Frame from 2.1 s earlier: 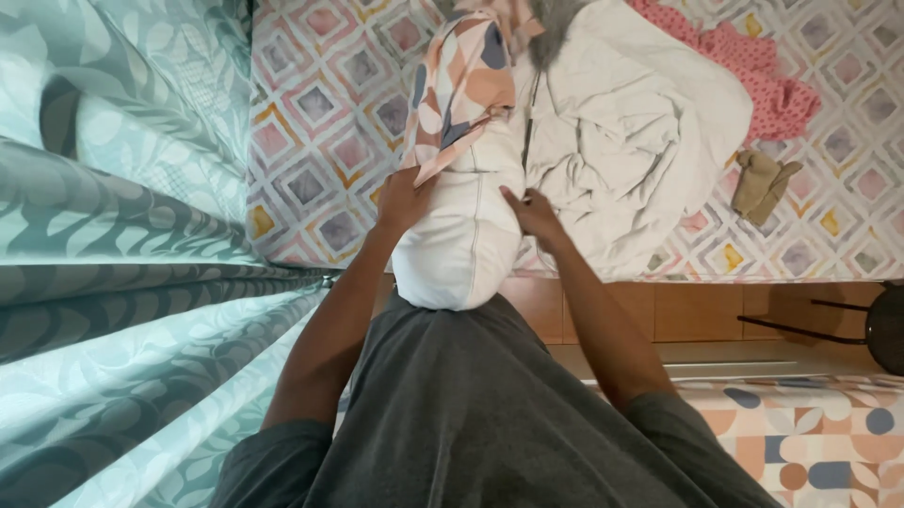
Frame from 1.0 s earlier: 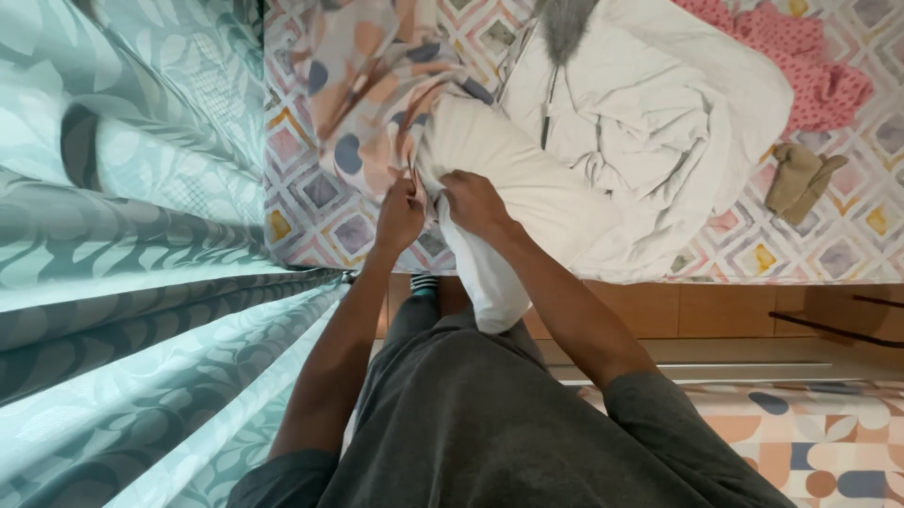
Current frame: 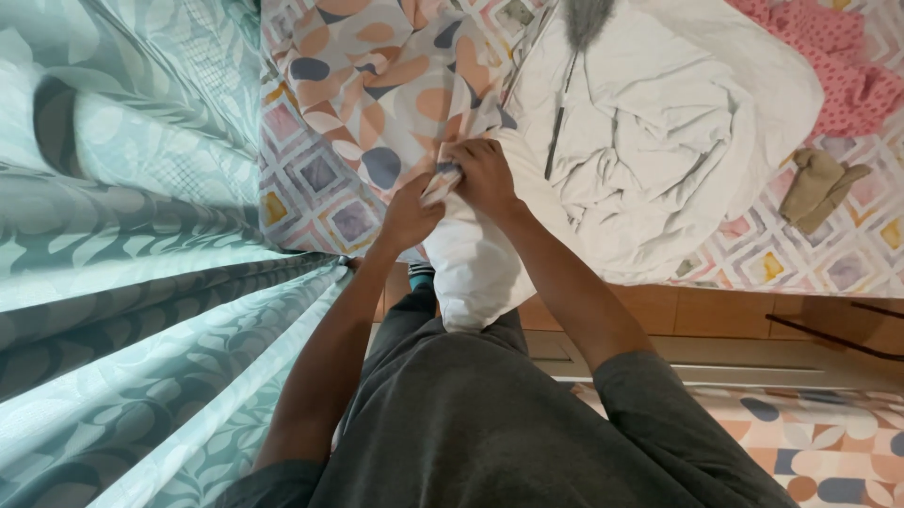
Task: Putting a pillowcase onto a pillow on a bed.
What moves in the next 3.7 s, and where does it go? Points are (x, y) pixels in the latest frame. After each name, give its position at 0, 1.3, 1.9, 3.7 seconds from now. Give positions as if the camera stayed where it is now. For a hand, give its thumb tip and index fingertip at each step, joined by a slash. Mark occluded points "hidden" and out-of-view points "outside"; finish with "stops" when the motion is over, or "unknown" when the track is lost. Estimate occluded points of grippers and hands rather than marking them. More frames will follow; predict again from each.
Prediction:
white pillow: (487, 233) (459, 180) (426, 128) hidden
peach and navy geometric pillowcase: (395, 87) (396, 55) (443, 238) (426, 67)
left hand: (441, 202)/(436, 190) (322, 156)/(327, 136) (273, 107)/(296, 80) outside
right hand: (459, 172)/(452, 156) (525, 70)/(539, 68) (545, 72)/(547, 61) outside

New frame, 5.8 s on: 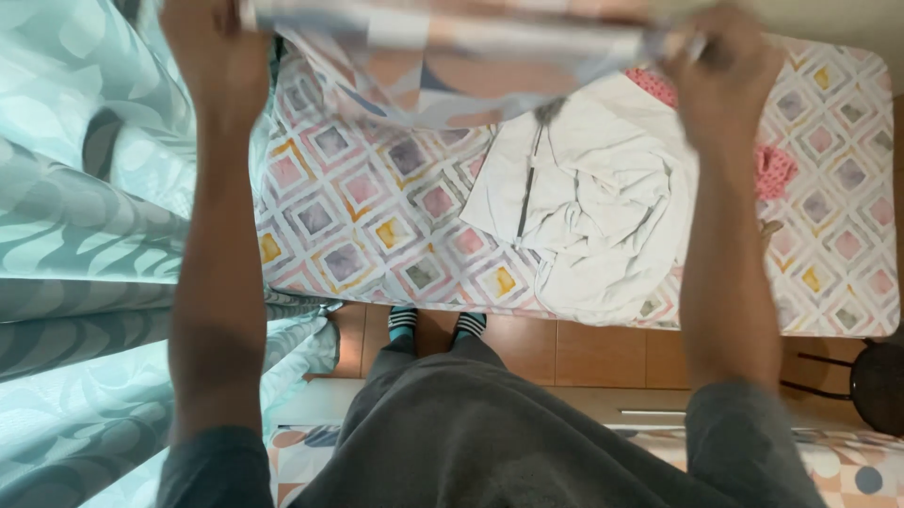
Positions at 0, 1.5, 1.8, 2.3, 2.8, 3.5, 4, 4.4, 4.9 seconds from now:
peach and navy geometric pillowcase: (452, 59) (418, 188) (417, 175) (426, 186) (428, 182) (433, 162) (418, 190) (420, 192) (406, 183)
left hand: (272, 39)/(247, 43) (361, 271)/(372, 282) (366, 260)/(371, 270) (369, 284)/(373, 285) (355, 274)/(331, 280) (373, 207)/(376, 212) (335, 273)/(325, 283) (345, 275)/(363, 279) (315, 223)/(329, 214)
right hand: (662, 57)/(675, 53) (484, 252)/(481, 258) (507, 238)/(510, 244) (508, 266)/(507, 269) (493, 263)/(489, 269) (525, 216)/(521, 226) (523, 273)/(525, 279) (482, 235)/(497, 238) (476, 235)/(482, 231)

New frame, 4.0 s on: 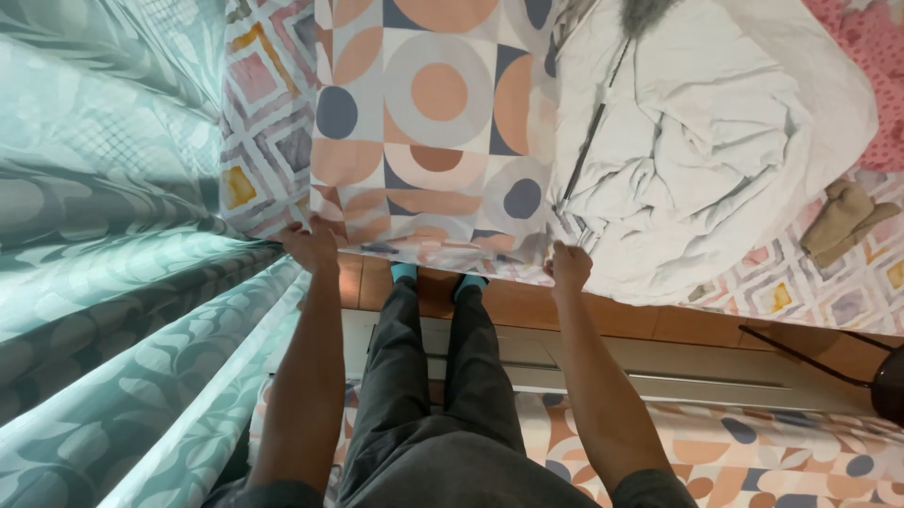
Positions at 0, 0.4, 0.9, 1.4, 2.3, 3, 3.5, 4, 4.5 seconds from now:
peach and navy geometric pillowcase: (435, 116) (439, 123) (421, 110) (409, 112) (231, 95) (230, 130) (305, 94) (468, 127) (448, 142)
gray feather duster: (636, 28) (636, 28) (636, 28) (630, 18) (447, 27) outside (647, 112) (604, 291) (739, 273)
left hand: (319, 220)/(306, 229) (331, 227)/(355, 230) (289, 162)/(308, 148) (352, 195)/(383, 205) (278, 37)/outside (243, 59)/outside (238, 76)/(237, 13) (343, 140)/(374, 128) (337, 195)/(335, 192)
right hand: (555, 247)/(555, 253) (514, 200)/(531, 199) (505, 193)/(513, 187) (568, 149)/(576, 143) (589, 269)/(576, 279) (523, 180)/(518, 153) (589, 273)/(589, 247) (621, 385)/(621, 359) (621, 351)/(626, 334)

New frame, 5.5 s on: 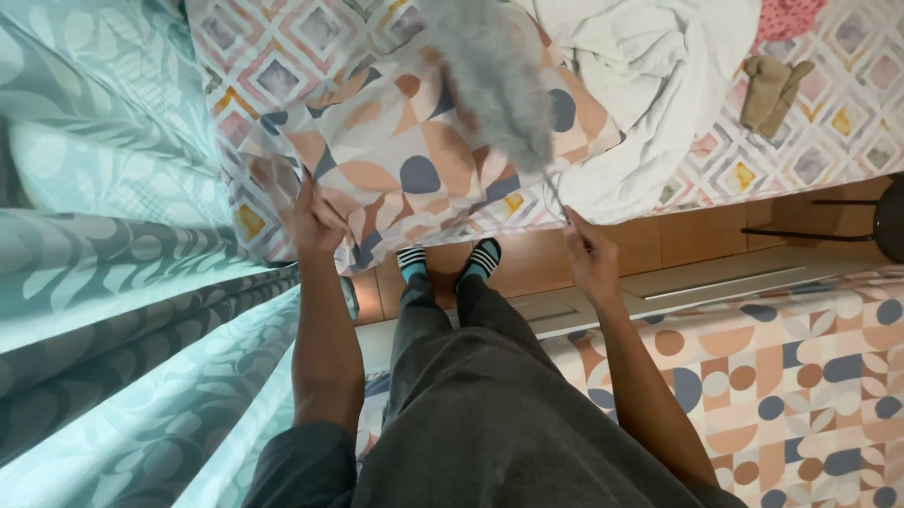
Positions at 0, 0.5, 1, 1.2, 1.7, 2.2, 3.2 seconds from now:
peach and navy geometric pillowcase: (424, 148) (433, 154) (422, 155) (409, 142) (344, 65) (329, 139) (370, 162)
gray feather duster: (501, 99) (373, 141) (446, 157) (593, 126) (594, 31) (421, 83) (527, 60)
left hand: (314, 182)/(326, 173) (329, 213)/(319, 217) (349, 191)/(355, 192) (369, 156)/(357, 146) (343, 165)/(284, 105) (309, 121)/(269, 78) (312, 130)/(313, 125)
right hand: (573, 230)/(574, 211) (503, 240)/(499, 217) (555, 245)/(554, 232) (599, 236)/(599, 227) (608, 208)/(610, 180) (545, 237)/(541, 214) (566, 191)/(567, 177)

